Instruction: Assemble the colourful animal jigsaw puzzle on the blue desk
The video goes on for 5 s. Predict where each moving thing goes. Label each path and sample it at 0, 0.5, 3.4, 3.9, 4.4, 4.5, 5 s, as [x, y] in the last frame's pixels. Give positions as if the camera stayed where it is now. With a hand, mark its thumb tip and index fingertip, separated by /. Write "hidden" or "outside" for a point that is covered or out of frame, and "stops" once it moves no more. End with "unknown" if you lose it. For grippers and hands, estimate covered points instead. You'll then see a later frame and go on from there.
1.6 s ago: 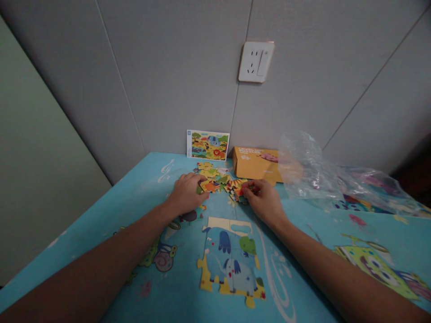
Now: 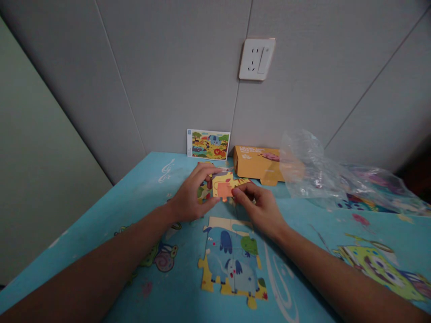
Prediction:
yellow puzzle piece with orange animal: [223, 186] [243, 184] [242, 186] [242, 186] [242, 186] [240, 186] [234, 188]
left hand: [218, 198]/[224, 173] [209, 191]/[199, 178] [199, 182]/[210, 180] [190, 177]/[193, 176] [202, 182]/[208, 178] [204, 183]/[210, 179] [213, 192]/[219, 187]
right hand: [234, 191]/[233, 199] [251, 180]/[252, 189] unknown

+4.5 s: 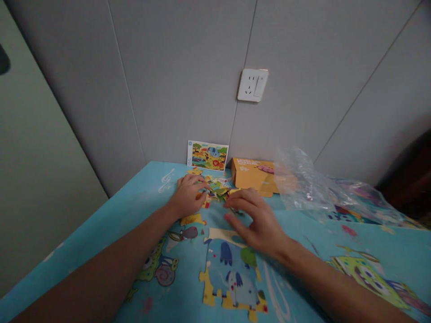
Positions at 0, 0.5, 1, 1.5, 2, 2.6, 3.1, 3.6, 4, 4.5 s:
yellow puzzle piece with orange animal: [238, 196] [232, 198] [222, 194] [207, 190] [206, 188] hidden hidden hidden hidden hidden
cream and green tree puzzle piece: hidden hidden hidden [233, 199] [233, 199] [233, 200] [231, 202] [227, 203] [230, 203] [244, 192]
left hand: [204, 193]/[209, 190] [213, 202]/[219, 198] [220, 212]/[230, 194] [196, 194]/[205, 182] [221, 215]/[235, 191] [202, 193]/[206, 178] [212, 198]/[216, 178] [222, 209]/[227, 200] [221, 205]/[221, 204] [211, 198]/[211, 199]
right hand: [228, 226]/[221, 215] [232, 208]/[233, 191] [230, 209]/[227, 189] [235, 203]/[242, 185] [236, 199]/[241, 188] [235, 208]/[238, 188] [235, 212]/[230, 192] [236, 203]/[231, 199] [241, 197]/[239, 200] [255, 194]/[252, 187]

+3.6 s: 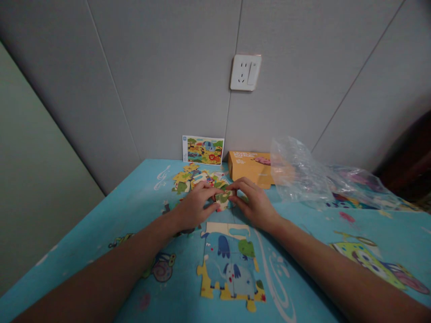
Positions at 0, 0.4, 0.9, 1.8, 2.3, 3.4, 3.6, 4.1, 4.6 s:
assembled elephant puzzle section: [229, 265] [229, 265] [229, 265] [228, 266] [246, 265] [242, 265] stops
cream and green tree puzzle piece: [223, 197] [226, 196] [241, 186] [243, 192] stops
yellow monkey puzzle piece: hidden hidden [216, 187] [213, 187] [214, 189] [208, 245] [205, 250] [208, 235] [206, 232]
left hand: [218, 204]/[224, 194] [218, 199]/[218, 199] [208, 192]/[207, 194] [206, 186]/[203, 186] [209, 187]/[204, 188] [214, 232]/[205, 225] [215, 238]/[215, 227] [215, 224]/[213, 219] [195, 207]/[199, 206]
right hand: [232, 196]/[228, 192] [237, 190]/[236, 193] [252, 186]/[249, 180] [212, 297]/[201, 265] [216, 236]/[222, 242] [227, 232]/[238, 225] stops

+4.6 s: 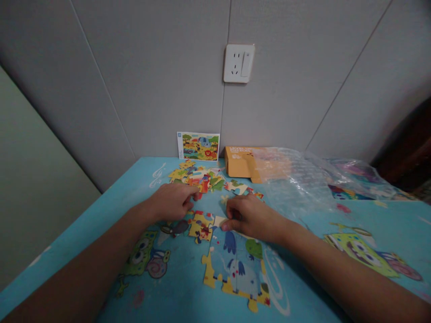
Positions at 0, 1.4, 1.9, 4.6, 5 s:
assembled elephant puzzle section: [236, 260] [232, 261] [229, 255] [233, 254] [233, 254]
yellow monkey puzzle piece: [201, 228] [197, 260] [197, 261] [195, 267] [195, 267]
left hand: [191, 204]/[195, 203] [202, 246]/[199, 241] [201, 246]/[197, 242] [200, 193]/[197, 195] [195, 183]/[193, 189]
right hand: [221, 228]/[233, 222] [222, 297]/[208, 214] [224, 285]/[204, 212] outside [229, 210]/[248, 221]

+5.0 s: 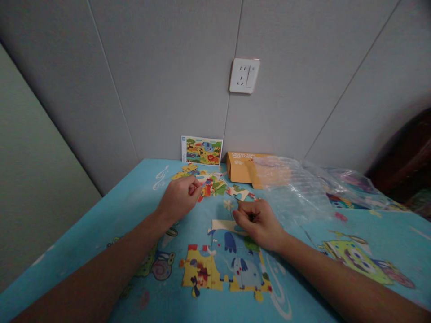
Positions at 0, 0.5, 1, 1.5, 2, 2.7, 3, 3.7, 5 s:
cream-edged puzzle piece with blue patch: [245, 200] [242, 196] [243, 193] [217, 192] [215, 196] [216, 194] [216, 199] hidden hidden
green and red puzzle piece: hidden hidden hidden hidden hidden hidden hidden [225, 202] [225, 214]
clear plastic bag: [290, 187] [290, 187] [290, 187] [309, 188] [311, 191] stops
left hand: [199, 187]/[196, 192] [207, 201]/[206, 205] [214, 208]/[222, 184] [211, 207]/[217, 186] [212, 210]/[218, 189] [210, 199]/[216, 179] [212, 203]/[220, 182] [218, 204]/[221, 200] [214, 210]/[220, 181]
right hand: [232, 214]/[251, 226] [238, 202]/[242, 189] [237, 195]/[243, 191] [247, 191]/[276, 167] [251, 192]/[257, 181] [246, 202]/[247, 188] [242, 191]/[236, 190] [226, 217]/[231, 177] [226, 207]/[228, 182]

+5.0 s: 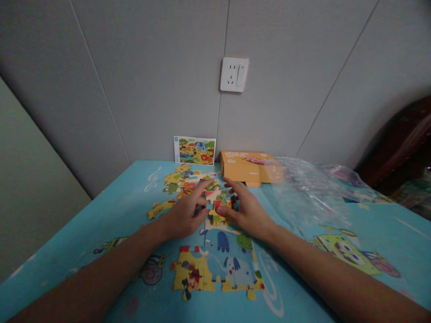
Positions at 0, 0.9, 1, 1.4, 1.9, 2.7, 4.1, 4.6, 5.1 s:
green and red puzzle piece: [218, 214] [233, 191] [234, 192] [233, 194] hidden hidden hidden hidden hidden
blue and yellow pond puzzle piece: [160, 209] [171, 206] [173, 206] [185, 200] [213, 205] [213, 209] [230, 201] stops
left hand: [207, 209]/[213, 180] [186, 209]/[166, 198] [184, 215]/[167, 200] [190, 198]/[182, 195] [200, 194]/[206, 186] [211, 200]/[211, 202] [191, 191]/[190, 186] [192, 191]/[188, 188] [187, 187]/[187, 183]
right hand: [219, 206]/[221, 181] [235, 189]/[236, 187] [234, 191]/[238, 189] [229, 192]/[228, 185] [231, 190]/[229, 194] [222, 202]/[223, 208] [241, 191]/[241, 187] [239, 192]/[238, 190] [238, 192]/[237, 188]

